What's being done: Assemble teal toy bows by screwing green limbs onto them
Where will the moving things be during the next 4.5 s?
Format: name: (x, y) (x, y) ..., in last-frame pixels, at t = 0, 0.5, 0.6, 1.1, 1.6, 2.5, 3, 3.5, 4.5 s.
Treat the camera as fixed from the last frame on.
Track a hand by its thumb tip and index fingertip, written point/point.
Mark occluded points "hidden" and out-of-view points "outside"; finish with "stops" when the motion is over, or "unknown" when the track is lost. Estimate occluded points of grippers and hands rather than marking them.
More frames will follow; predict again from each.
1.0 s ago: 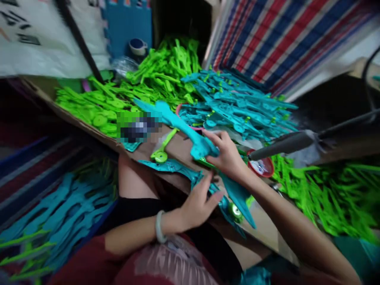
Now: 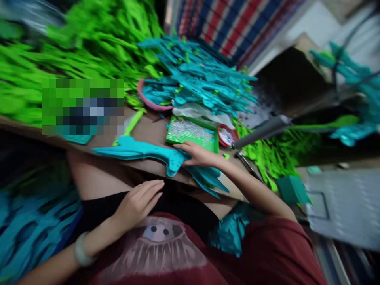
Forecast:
teal toy bow body: (173, 159) (179, 162) (179, 161) (188, 163) (189, 160) (187, 163) (188, 162) (187, 158) (190, 158)
gray electric screwdriver: (261, 131) (261, 131) (261, 131) (261, 131) (223, 111) (236, 140) (226, 124) (217, 111) (230, 195)
left hand: (159, 194)/(167, 186) (175, 181)/(185, 173) (175, 178)/(185, 168) (181, 173)/(193, 169) (188, 174)/(196, 167) (188, 177)/(192, 173) (187, 174)/(194, 172) (188, 172)/(195, 166) (188, 173)/(193, 166)
right hand: (182, 166)/(174, 147) (184, 169)/(178, 151) (188, 170)/(182, 152) (229, 122)/(233, 107) (202, 117)/(207, 109) (194, 144)/(191, 135) unknown

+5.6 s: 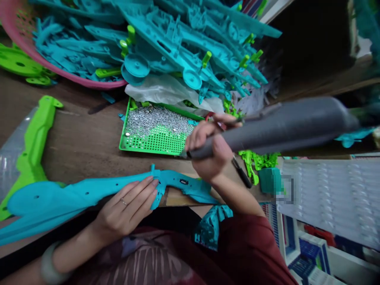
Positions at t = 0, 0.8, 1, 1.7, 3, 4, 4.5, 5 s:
teal toy bow body: (154, 179) (155, 181) (168, 190) stops
gray electric screwdriver: (276, 129) hidden hidden (305, 150) (297, 128) (234, 122) (225, 117) (217, 113)
small teal plastic cover: hidden hidden hidden hidden (195, 147) (176, 179) (188, 183) (190, 186)
left hand: (154, 204)/(158, 192) (152, 205)/(158, 196) (173, 184)/(175, 172) (178, 122)/(174, 122) (202, 141)/(196, 142) (183, 178)/(175, 179) (186, 182)/(185, 185) (189, 185)/(188, 185)

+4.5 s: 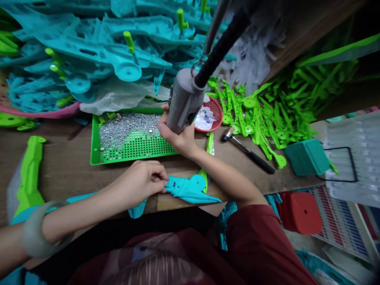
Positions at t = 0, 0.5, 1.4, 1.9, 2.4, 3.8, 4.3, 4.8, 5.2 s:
teal toy bow body: (137, 207) (137, 207) (136, 203) (136, 202) (135, 203) (134, 205) (136, 205) (130, 212) (132, 214)
gray electric screwdriver: (184, 99) (174, 97) (208, 100) (201, 131) (187, 195) (201, 92) (221, 195) (232, 156) (198, 69)
green bow limb with clear edge: (210, 147) (210, 147) (210, 147) (210, 147) (210, 147) (210, 147) (210, 147) (208, 155) (207, 161)
left hand: (166, 183)/(167, 186) (172, 185)/(172, 186) (171, 209)/(180, 191) (175, 214)/(179, 203) (176, 208)/(185, 196) (185, 206)/(193, 200) (182, 212)/(191, 213) (179, 219)/(194, 219) (189, 206)/(196, 205)
right hand: (152, 125)/(162, 114) (152, 124)/(157, 111) (163, 125)/(169, 109) unknown

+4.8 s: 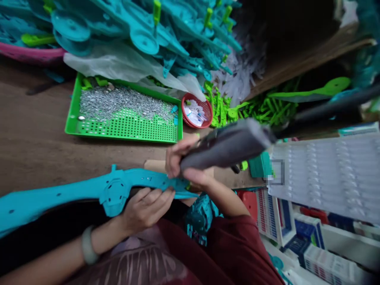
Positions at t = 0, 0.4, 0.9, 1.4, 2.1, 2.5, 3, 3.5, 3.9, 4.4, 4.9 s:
teal toy bow body: (114, 192) (112, 191) (109, 215) (108, 211) (103, 197) (108, 200) (97, 198) (92, 194) (79, 190) (90, 176) (97, 182)
gray electric screwdriver: (226, 147) (217, 66) (217, 66) (217, 66) (217, 66) (217, 66) (217, 66) (217, 66) (217, 66) (211, 73) (206, 89)
green bow limb with clear edge: (194, 149) (193, 155) (191, 171) (190, 179) (190, 184) (191, 179) (190, 177) (191, 188) (190, 196) (186, 172) (186, 172)
left hand: (162, 203)/(178, 203) (173, 193)/(178, 193) (173, 207)/(167, 207) (152, 230)/(156, 226) (149, 226)/(147, 211) (166, 227)/(160, 219) (163, 225)/(158, 219) (166, 223)/(161, 220) (166, 218)/(166, 209) (168, 200)/(175, 198) (174, 201)/(177, 203)
right hand: (160, 163)/(158, 135) (192, 181)/(184, 170) (195, 191)/(184, 186) (190, 201)/(181, 200) (186, 197)/(180, 193) (181, 197)/(181, 198) (177, 192)/(178, 193) (180, 195)/(179, 196) (182, 203)/(178, 186) (170, 90)/(177, 70) (169, 95)/(176, 86)

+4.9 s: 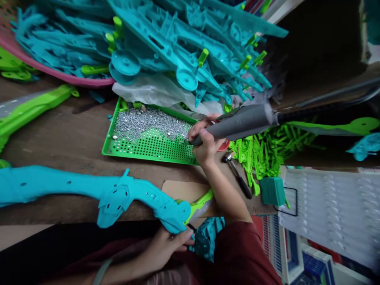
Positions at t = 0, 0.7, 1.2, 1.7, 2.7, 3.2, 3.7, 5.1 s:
teal toy bow body: (115, 197) (115, 196) (117, 196) (119, 196) (119, 191) hidden hidden (81, 252)
gray electric screwdriver: (237, 124) (301, 252) (259, 279) (245, 126) outside (261, 247) (225, 171) (225, 171)
green bow limb with clear edge: (201, 203) (201, 203) (201, 203) (201, 203) (201, 203) (201, 203) hidden (159, 226)
green bow limb with clear edge: (30, 111) (30, 111) (30, 111) (30, 111) (30, 111) (30, 111) hidden (75, 175)
left hand: (190, 229)/(189, 229) (202, 232)/(195, 232) unknown
right hand: (203, 128)/(208, 118) (243, 250)/(254, 216) (198, 270)/(197, 243) (209, 120)/(213, 106) outside/(224, 244) unknown

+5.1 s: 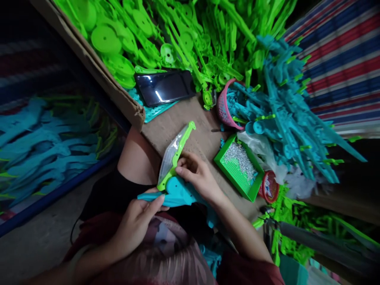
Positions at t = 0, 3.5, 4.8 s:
gray electric screwdriver: (315, 244) (318, 173) hidden
green bow limb with clear edge: (259, 222) (295, 220) (295, 220)
green bow limb with clear edge: (176, 154) hidden (168, 155)
right hand: (174, 170)/(174, 152) (279, 159)/(278, 151) unknown

